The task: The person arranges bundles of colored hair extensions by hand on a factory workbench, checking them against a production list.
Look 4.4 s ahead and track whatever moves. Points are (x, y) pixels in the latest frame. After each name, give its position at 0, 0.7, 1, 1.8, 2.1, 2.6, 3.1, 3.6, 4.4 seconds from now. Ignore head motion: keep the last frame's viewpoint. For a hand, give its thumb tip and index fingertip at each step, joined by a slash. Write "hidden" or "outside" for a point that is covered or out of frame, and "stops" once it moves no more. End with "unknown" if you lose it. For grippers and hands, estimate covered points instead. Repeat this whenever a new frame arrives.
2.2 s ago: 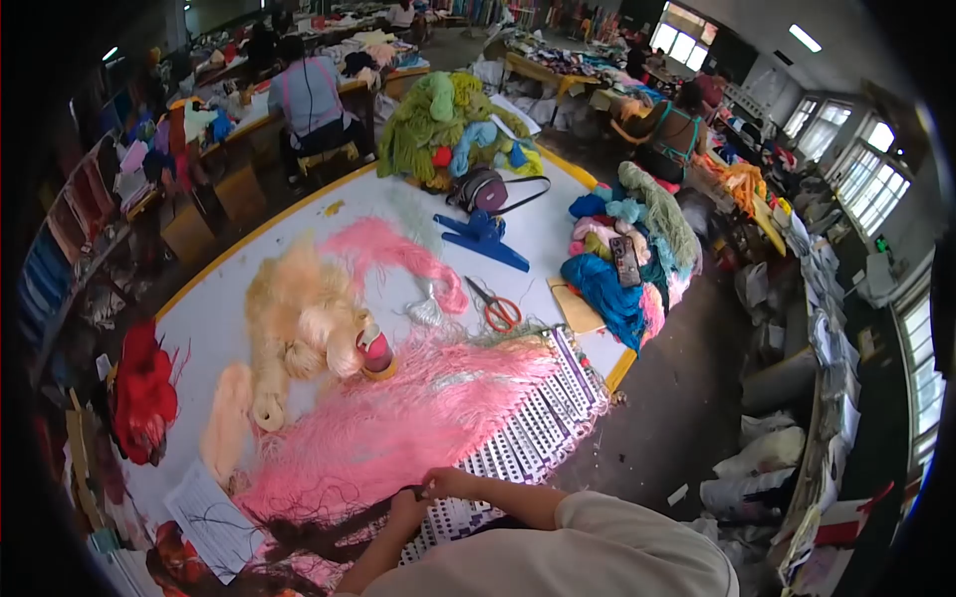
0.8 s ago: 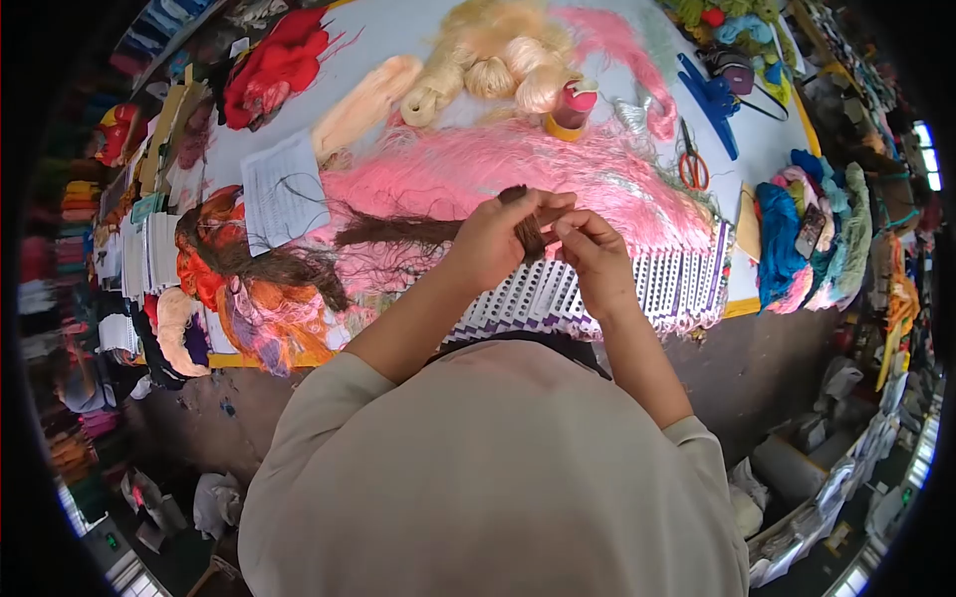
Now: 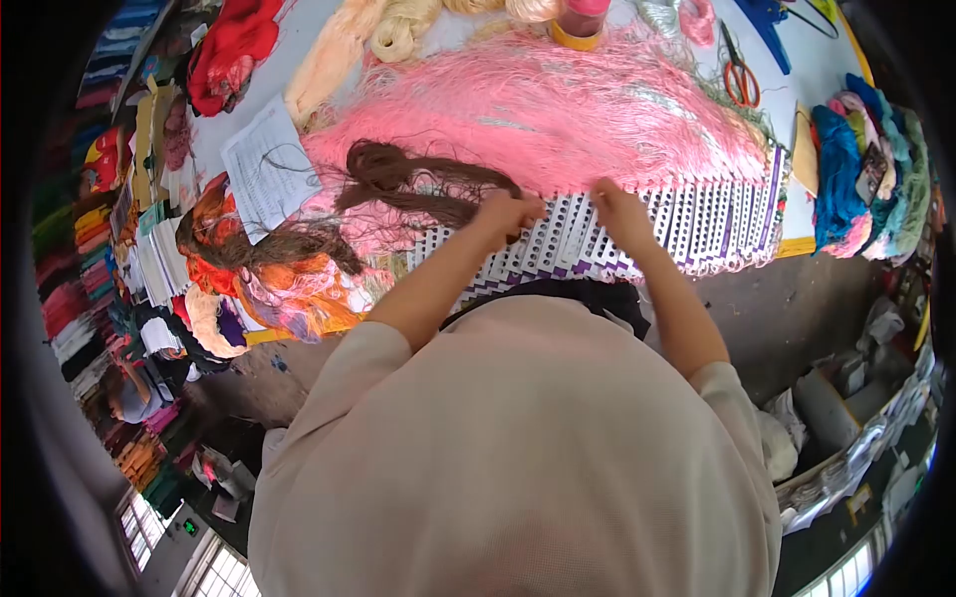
long dark brown hair bundle: (411, 176) (432, 174) (439, 174) (388, 179) (426, 199) (446, 167) (448, 176) (460, 174) (474, 166)
left hand: (537, 200)/(536, 210) (542, 182)/(539, 189) (571, 213)/(575, 225) (470, 150)/(512, 140) (546, 177)/(598, 174) (333, 151)/(349, 143) (576, 204)/(569, 207) (576, 196)/(574, 202) (456, 138)/(457, 150)
right hand: (598, 197)/(599, 195) (581, 197)/(582, 192) (571, 198)/(573, 191) (547, 197)/(547, 186) (568, 208)/(568, 203) (810, 235)/(813, 247) (597, 193)/(600, 189) (595, 195)/(597, 190) (590, 217)/(594, 201)

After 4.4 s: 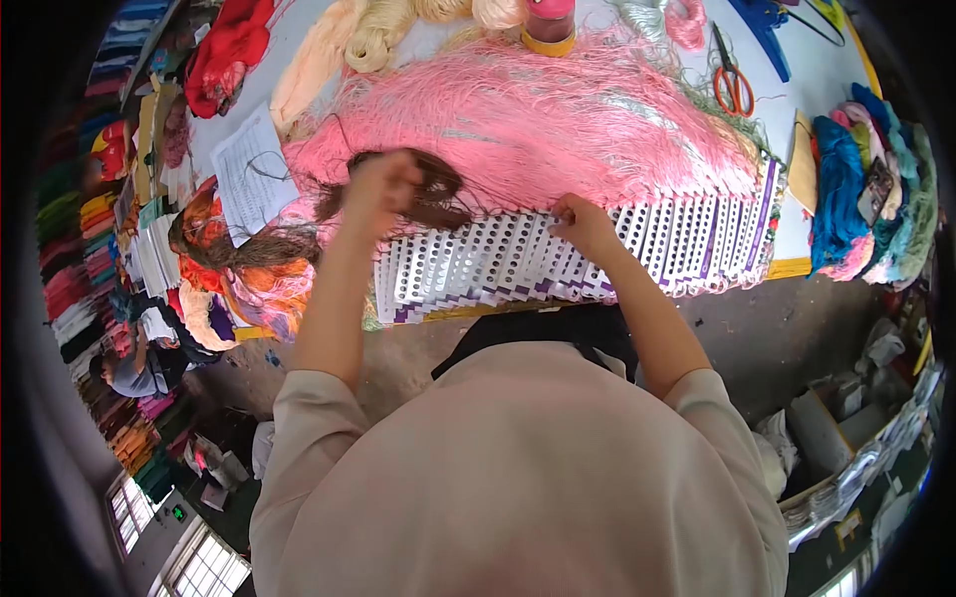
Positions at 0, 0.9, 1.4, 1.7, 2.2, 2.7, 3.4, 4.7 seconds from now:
long dark brown hair bundle: (423, 182) (393, 200) (396, 185) (428, 184) (437, 184) (436, 185) (366, 181) (372, 182)
left hand: (405, 154)/(406, 167) (473, 174)/(503, 174) (494, 202)/(502, 205) (554, 213)/(541, 220) (564, 212)/(556, 223) (568, 222)/(575, 227) (439, 160)/(475, 157) (418, 166)/(432, 170)
right hand: (552, 233)/(558, 216) (595, 222)/(592, 220) (719, 223)/(720, 206) (574, 211)/(576, 208) (571, 207)/(577, 205) (568, 215)/(572, 212) (552, 221)/(559, 207) (817, 253)/(811, 246)

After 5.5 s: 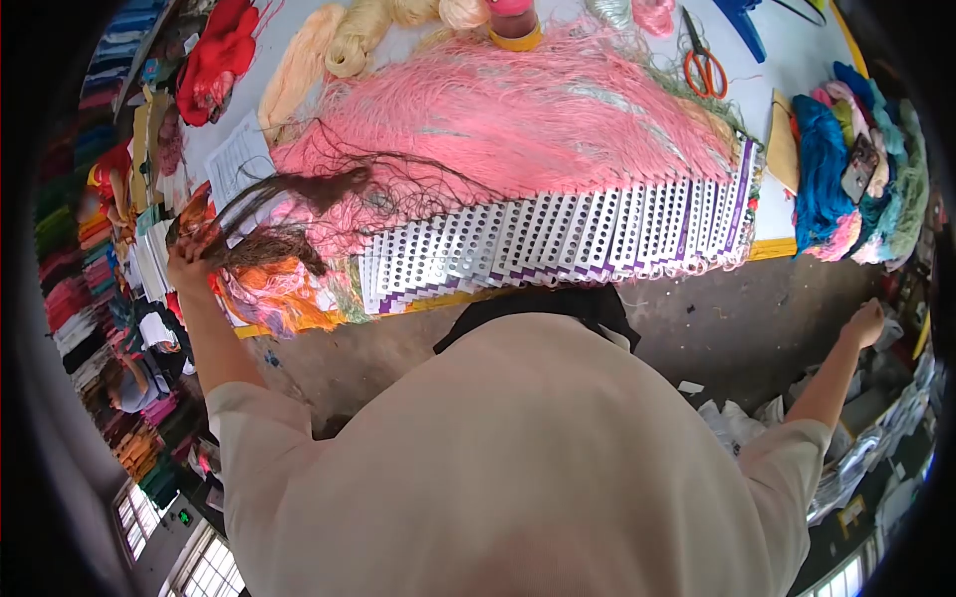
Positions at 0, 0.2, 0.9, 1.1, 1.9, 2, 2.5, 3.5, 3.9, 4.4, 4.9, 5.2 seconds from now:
long dark brown hair bundle: (299, 188) (270, 203) (300, 187) (376, 186) (380, 171) (384, 168) (375, 173) (364, 191) (383, 190) (362, 181) (342, 181) (328, 194)
white and purple perforated sample card: hidden hidden hidden hidden hidden hidden hidden hidden (564, 234) (525, 232) (523, 237) (529, 238)
left hand: (185, 235)/(189, 233) (186, 206)/(198, 205) (374, 173)/(383, 176) (529, 204)/(527, 208) (527, 188)/(535, 192) (538, 196)/(552, 194) (493, 184)/(495, 194) (513, 171)/(527, 174) (559, 206)/(557, 207) (319, 129)/(331, 137) (284, 121)/(299, 120) (418, 146)/(448, 156)
right hand: (864, 287)/(867, 285) (867, 268)/(871, 266) (696, 189)/(689, 181) (557, 198)/(558, 194) (557, 196)/(560, 195) (557, 196)/(558, 194) (553, 187)/(555, 195) (551, 162)/(560, 189) (552, 164)/(559, 189) (555, 218)/(561, 197) (551, 217)/(550, 196) (543, 215)/(531, 201)

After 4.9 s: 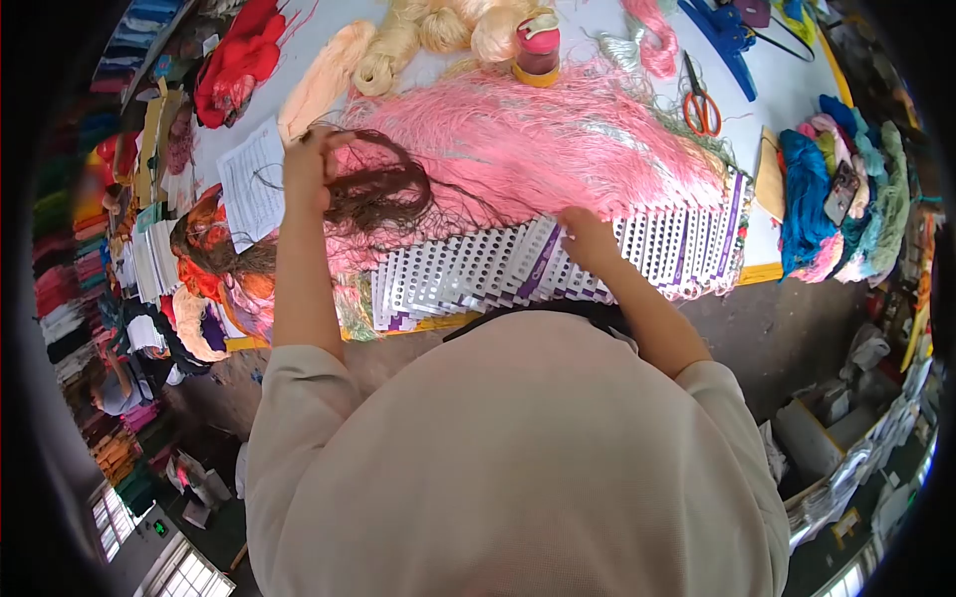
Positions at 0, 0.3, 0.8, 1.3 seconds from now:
long dark brown hair bundle: (376, 191) (368, 200) (405, 208) (409, 210)
left hand: (328, 124)/(340, 127) (459, 164)/(483, 177) (541, 182)/(579, 183) (549, 182)/(582, 181)
right hand: (563, 242)/(562, 223) (557, 239)/(547, 226) (553, 212)/(553, 205) (571, 211)/(570, 211)

